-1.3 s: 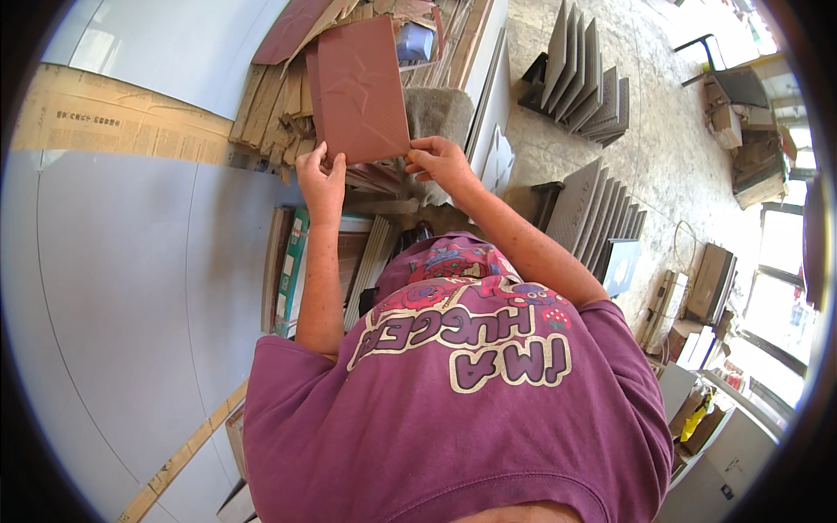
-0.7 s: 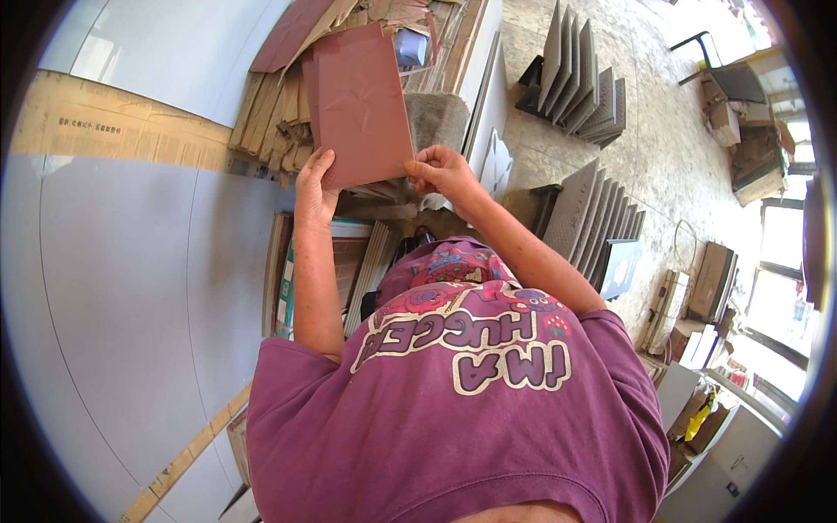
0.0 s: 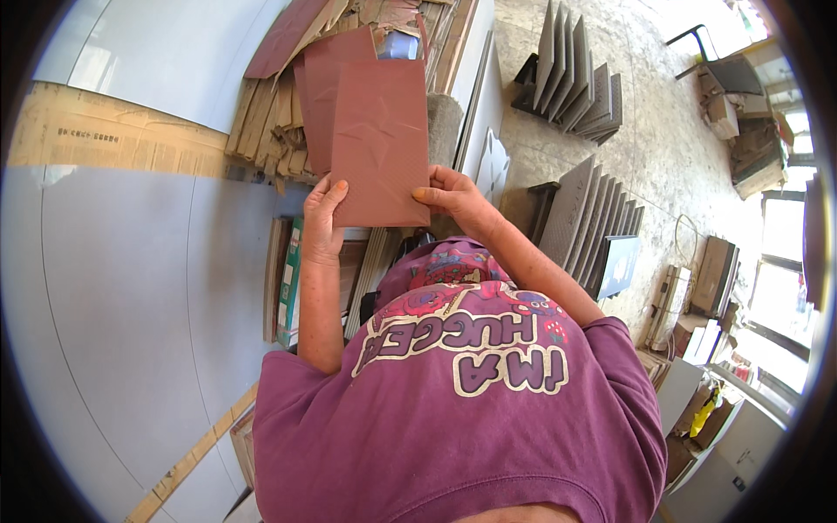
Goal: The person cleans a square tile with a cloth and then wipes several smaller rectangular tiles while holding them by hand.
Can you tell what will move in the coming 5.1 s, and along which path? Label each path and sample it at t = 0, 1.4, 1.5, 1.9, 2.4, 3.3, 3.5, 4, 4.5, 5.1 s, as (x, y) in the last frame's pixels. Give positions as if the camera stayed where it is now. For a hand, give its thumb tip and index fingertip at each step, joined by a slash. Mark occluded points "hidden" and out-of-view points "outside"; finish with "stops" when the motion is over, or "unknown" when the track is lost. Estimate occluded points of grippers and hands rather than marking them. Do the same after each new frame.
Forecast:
reddish-brown embossed rectangular tile: (381, 141) (278, 39) (271, 35) (274, 36) (286, 31) (283, 32) (285, 30) (285, 34) (288, 47) (288, 47)
reddish-brown embossed rectangular tile: (330, 72) (330, 72) (330, 72) (330, 72) (330, 72) (330, 72) (330, 72) (330, 72) (330, 72) (351, 99)
left hand: (341, 181)/(349, 166) (239, 114)/(239, 99) (233, 99)/(234, 90) (243, 75)/(245, 72) (254, 69)/(257, 68) (262, 72)/(261, 75) (263, 69)/(260, 73) (267, 83)/(258, 81) (323, 158)/(312, 160) (323, 155)/(312, 163)
right hand: (419, 189)/(412, 180) (443, 195)/(433, 182) (444, 197)/(436, 184) (445, 198)/(438, 188) (445, 199)/(440, 189) (449, 200)/(442, 190) (450, 201)/(445, 191) (453, 205)/(447, 196) (451, 205)/(444, 196) (402, 155)/(398, 140)

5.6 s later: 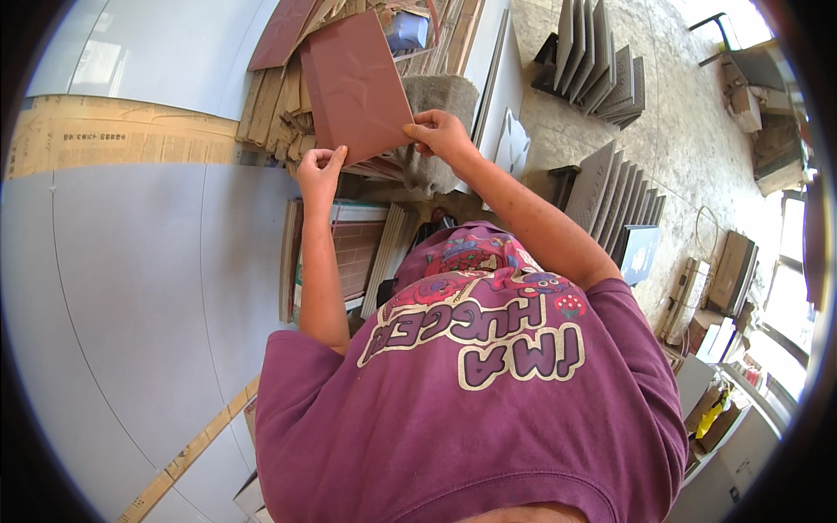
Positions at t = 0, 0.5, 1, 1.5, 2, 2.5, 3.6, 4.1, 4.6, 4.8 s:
reddish-brown embossed rectangular tile: (360, 89) (362, 106) (367, 126) (360, 131) (360, 123) (360, 123) (300, 103) (268, 41) (285, 22) (285, 22)
left hand: (343, 146)/(333, 156) (355, 173)/(362, 163) (378, 189)/(382, 178) (365, 194)/(365, 183) (362, 191)/(359, 180) (361, 193)/(358, 181) (281, 181)/(279, 163) (247, 77)/(248, 76) (263, 52)/(264, 52) (265, 52)/(266, 52)
right hand: (407, 127)/(409, 126) (403, 155)/(404, 155) (406, 181)/(406, 178) (420, 162)/(413, 158) (483, 116)/(437, 119) (468, 160)/(446, 110) (474, 164)/(441, 149) (496, 162)/(469, 146) stops

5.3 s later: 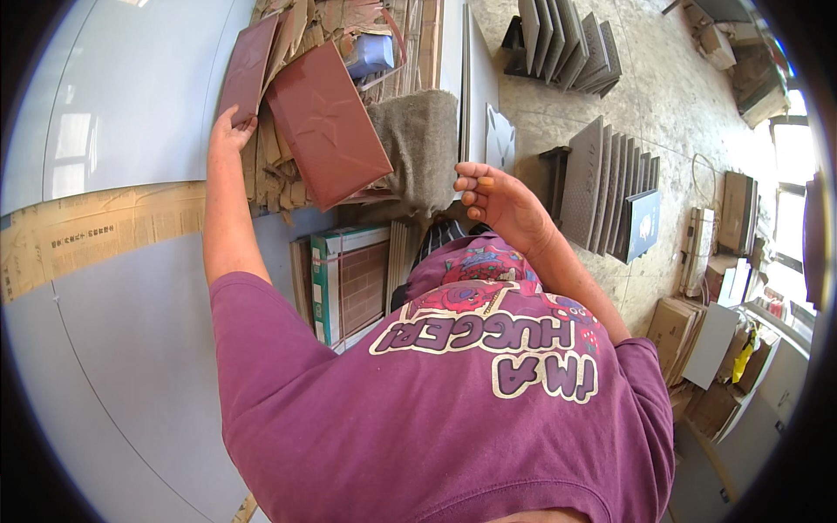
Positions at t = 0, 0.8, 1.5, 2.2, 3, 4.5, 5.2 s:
reddish-brown embossed rectangular tile: (330, 126) (330, 126) (330, 126) (330, 127) (330, 126) (344, 180) (276, 202)
left hand: (235, 104)/(238, 109) (229, 95)/(232, 102) (308, 190)/(305, 189) (314, 194)/(320, 199) (328, 195)/(315, 191) (366, 236)/(366, 222) (287, 278)/(281, 261)
right hand: (487, 179)/(462, 169) (494, 184)/(471, 174) (477, 185)/(454, 179) (489, 200)/(465, 192) (408, 177)/(398, 157) (402, 227)/(399, 228) (415, 234)/(410, 236)

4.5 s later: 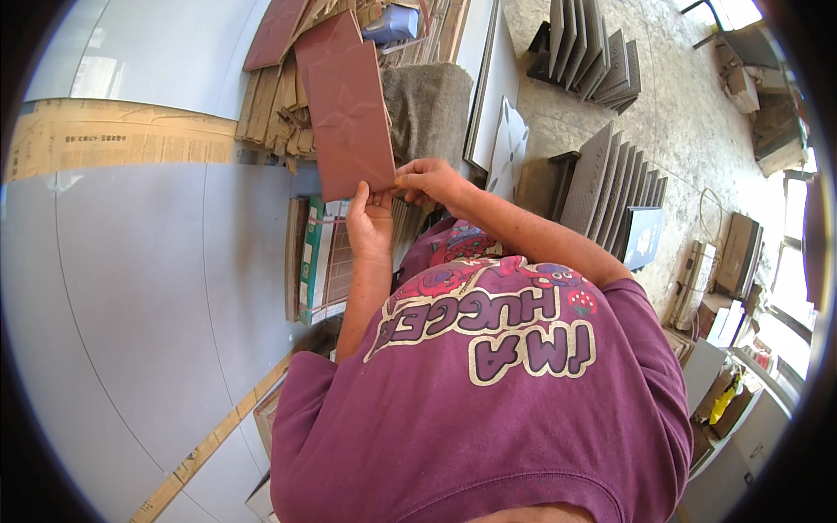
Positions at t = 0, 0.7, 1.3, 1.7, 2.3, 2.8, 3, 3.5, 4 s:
reddish-brown embossed rectangular tile: (351, 122) (283, 127) (267, 43) (274, 29) (275, 26) (277, 21) (280, 19) (282, 17) (277, 30)
left hand: (363, 184)/(365, 172) (278, 209)/(276, 193) (243, 94)/(245, 92) (251, 73)/(254, 72) (255, 61)/(262, 64) (255, 52)/(263, 60) (256, 49)/(263, 58) (249, 44)/(253, 56) (300, 127)/(300, 126)
right hand: (398, 178)/(396, 180) (410, 188)/(405, 191) (433, 172)/(428, 176) (440, 165)/(436, 169) stops

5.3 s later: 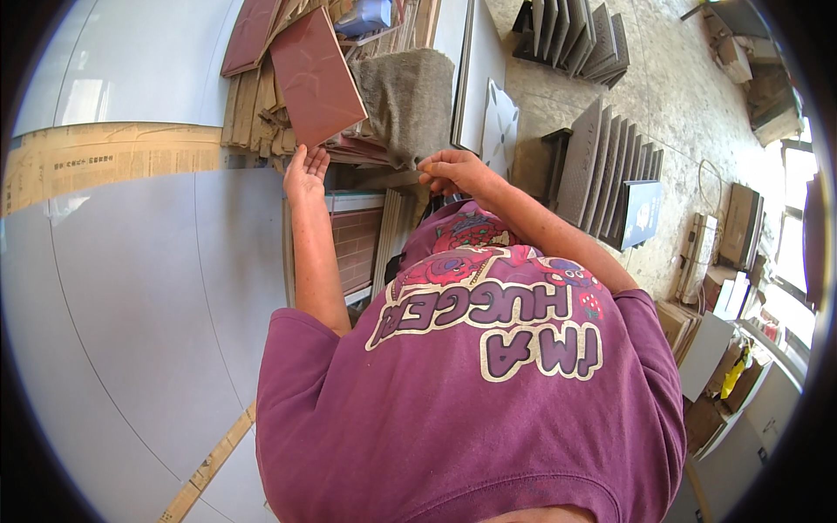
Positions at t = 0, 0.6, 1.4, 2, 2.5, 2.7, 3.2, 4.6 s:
reddish-brown embossed rectangular tile: (316, 78) (326, 103) (331, 137) (330, 142) (323, 143) (310, 147) (245, 119) (248, 41)
left hand: (303, 145)/(306, 148) (321, 173)/(327, 172) (339, 212)/(341, 201) (354, 200)/(354, 184) (335, 201)/(330, 186) (315, 212)/(307, 197) (243, 185)/(240, 172) (228, 79)/(233, 78)
right hand: (427, 165)/(423, 170) (425, 168)/(421, 171) (388, 162)/(384, 161) (387, 168)/(381, 166) (381, 175)/(376, 174) (389, 172)/(383, 176) (401, 174)/(394, 177) (421, 156)/(415, 159)

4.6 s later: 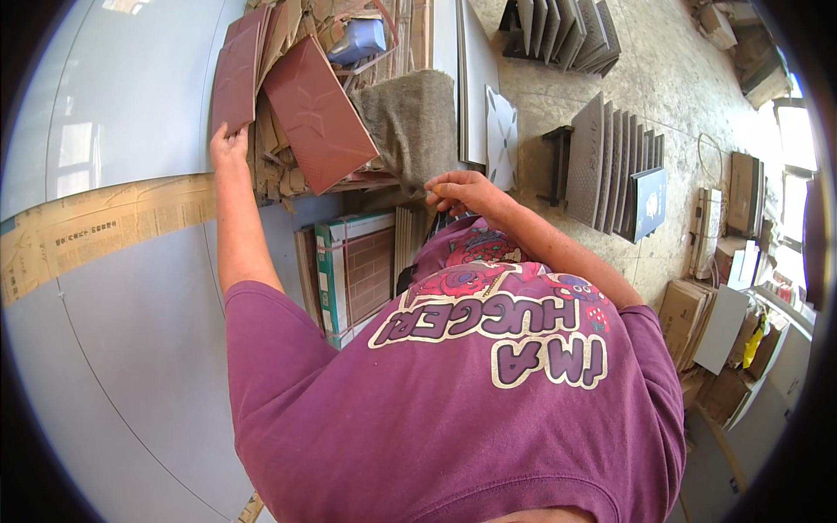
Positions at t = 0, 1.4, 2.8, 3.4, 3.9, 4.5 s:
reddish-brown embossed rectangular tile: (319, 115) (319, 115) (319, 116) (320, 119) (333, 150) (345, 178)
left hand: (221, 122)/(226, 120) (233, 102)/(231, 112) (315, 183)/(311, 189) (317, 190)/(318, 189) (335, 220)/(338, 213) (350, 248)/(352, 241)
right hand: (437, 187)/(430, 189) (439, 183)/(432, 186) (440, 187)/(433, 191) (445, 194)/(438, 197) (441, 199)/(431, 194) (413, 202)/(404, 199)

